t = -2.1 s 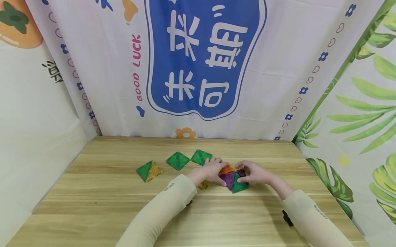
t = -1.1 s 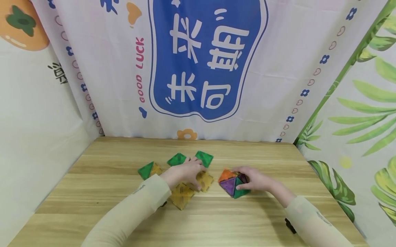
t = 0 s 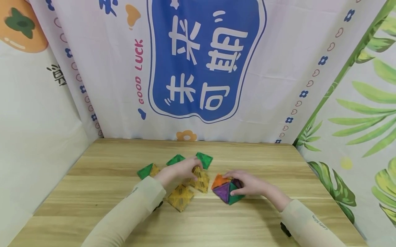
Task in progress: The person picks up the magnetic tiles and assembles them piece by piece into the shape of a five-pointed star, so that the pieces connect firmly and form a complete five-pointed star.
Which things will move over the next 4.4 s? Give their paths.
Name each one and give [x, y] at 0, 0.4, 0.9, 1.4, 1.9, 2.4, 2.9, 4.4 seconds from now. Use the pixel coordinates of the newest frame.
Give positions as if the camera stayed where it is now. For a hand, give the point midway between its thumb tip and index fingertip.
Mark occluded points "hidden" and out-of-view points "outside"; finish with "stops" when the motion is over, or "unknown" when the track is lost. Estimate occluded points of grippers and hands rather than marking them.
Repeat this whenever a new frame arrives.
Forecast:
yellow magnetic tile pair: [200, 180] [201, 178] [208, 173] [202, 179] [204, 180] [202, 180] [200, 179] [222, 167]
left hand: [195, 175] [199, 169] [207, 160] [196, 169] [200, 177] [197, 178] [192, 176] [213, 157]
right hand: [221, 185] [218, 186] [219, 169] [211, 174] [210, 180] [215, 181] [205, 177] [220, 159]

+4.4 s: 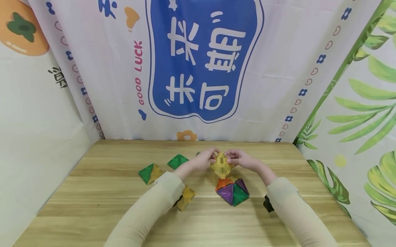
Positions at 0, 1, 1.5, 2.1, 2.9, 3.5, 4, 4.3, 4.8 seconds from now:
multicolored magnetic tile pentagon: [233, 191] [233, 191] [233, 191] [231, 191] [225, 192] [220, 196] [216, 198] [212, 201] [212, 202]
yellow magnetic tile pair: [222, 166] [230, 171] [230, 172] [230, 172] [231, 181] [229, 186] [228, 190] [227, 193] [229, 193]
yellow magnetic tile pair: [185, 198] [185, 198] [185, 198] [182, 197] [177, 187] [177, 180] [182, 175] [192, 172] [208, 171]
left hand: [213, 157] [221, 162] [200, 170] [176, 193] [170, 185] [171, 172] [178, 162] [187, 158] [204, 159]
right hand: [220, 159] [229, 166] [227, 170] [224, 182] [219, 185] [215, 188] [215, 191] [211, 190] [210, 166]

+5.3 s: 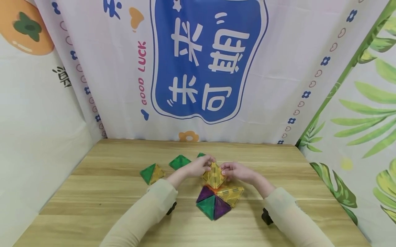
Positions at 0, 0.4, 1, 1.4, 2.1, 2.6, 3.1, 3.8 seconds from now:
multicolored magnetic tile pentagon: [213, 203] [213, 203] [213, 203] [213, 203] [215, 193] [215, 193] [212, 193] [209, 192]
yellow magnetic tile pair: [231, 196] [231, 196] [231, 196] [230, 197] [232, 201] [232, 201] [225, 204] [222, 203]
yellow magnetic tile pair: [214, 176] [214, 179] [214, 180] [213, 180] [228, 184] [230, 185] [228, 188] [225, 187]
left hand: [208, 165] [209, 169] [193, 158] [178, 160] [175, 162] [175, 162] [176, 163] [173, 165]
right hand: [214, 172] [214, 177] [214, 176] [210, 191] [214, 186] [218, 187] [214, 188] [210, 187]

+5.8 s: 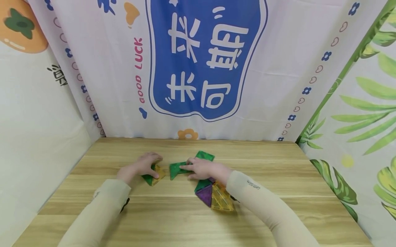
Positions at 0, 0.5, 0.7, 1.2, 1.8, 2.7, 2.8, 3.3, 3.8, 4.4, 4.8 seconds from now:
green magnetic tile pair: [181, 169] [184, 172] [184, 171] [183, 171] [184, 168] [195, 153] [197, 153] [210, 158] [213, 168] [212, 171] [212, 172]
left hand: [156, 167] [171, 167] [175, 170] [175, 172] [175, 168] [184, 148] [187, 149] [200, 152] [204, 162] [203, 166] [201, 162]
right hand: [178, 173] [183, 173] [184, 168] [184, 168] [185, 167] [197, 153] [199, 151] [209, 151] [211, 160] stops

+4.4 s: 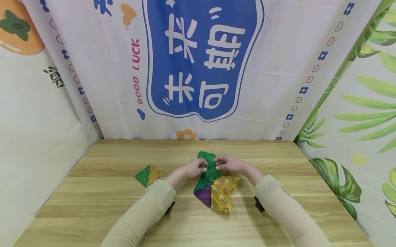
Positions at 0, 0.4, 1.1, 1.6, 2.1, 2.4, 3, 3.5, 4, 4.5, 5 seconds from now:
multicolored magnetic tile pentagon: [205, 191] [205, 191] [208, 188] [214, 182] [215, 180] [211, 179] [206, 179] stops
yellow magnetic tile pair: [219, 200] [219, 200] [219, 199] [217, 197] [213, 194] [207, 192] [203, 193] stops
yellow magnetic tile pair: [226, 184] [226, 184] [230, 188] [236, 192] [232, 199] [226, 199] [223, 197] stops
green magnetic tile pair: [211, 171] [211, 172] [216, 169] [229, 175] [228, 180] [224, 180] [221, 179] [228, 180] stops
green magnetic tile pair: [205, 156] [205, 157] [188, 158] [182, 161] [182, 162] [184, 162] [186, 162] [186, 163] [196, 162] [206, 160] [212, 162]
left hand: [202, 166] [199, 162] [182, 163] [174, 165] [174, 160] [178, 160] [181, 160] [183, 154] [194, 152] [202, 149] [205, 152]
right hand: [209, 165] [210, 162] [210, 180] [217, 179] [218, 181] [213, 182] [207, 181] [208, 169] [204, 159] [208, 156] [214, 158]

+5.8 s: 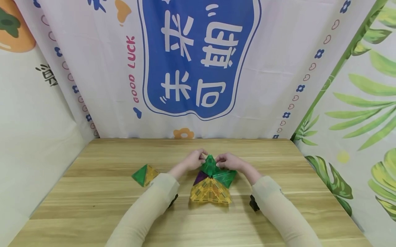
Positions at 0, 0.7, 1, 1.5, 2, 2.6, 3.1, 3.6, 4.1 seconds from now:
multicolored magnetic tile pentagon: [201, 178] [201, 178] [201, 177] [205, 172] [208, 170] [207, 174] stops
yellow magnetic tile pair: [200, 192] [201, 192] [200, 192] [197, 184] [195, 179] stops
yellow magnetic tile pair: [220, 193] [220, 194] [220, 194] [214, 195] [207, 193] [200, 195] stops
green magnetic tile pair: [226, 178] [225, 181] [224, 181] [226, 186] [224, 190] [220, 195] stops
green magnetic tile pair: [210, 166] [209, 165] [208, 165] [218, 165] [220, 175] [217, 180] [218, 178] [224, 179] [224, 179]
green and yellow magnetic tile pair: [145, 175] [145, 175] [145, 177] [147, 175] [146, 176] [153, 176] [168, 159] [194, 155] [203, 158]
left hand: [201, 158] [166, 159] [149, 166] [145, 173] [144, 173] [153, 164] [167, 148] [193, 143] [196, 147]
right hand: [210, 163] [207, 174] [207, 177] [208, 176] [207, 177] [204, 181] [205, 172] [199, 152] [206, 155]

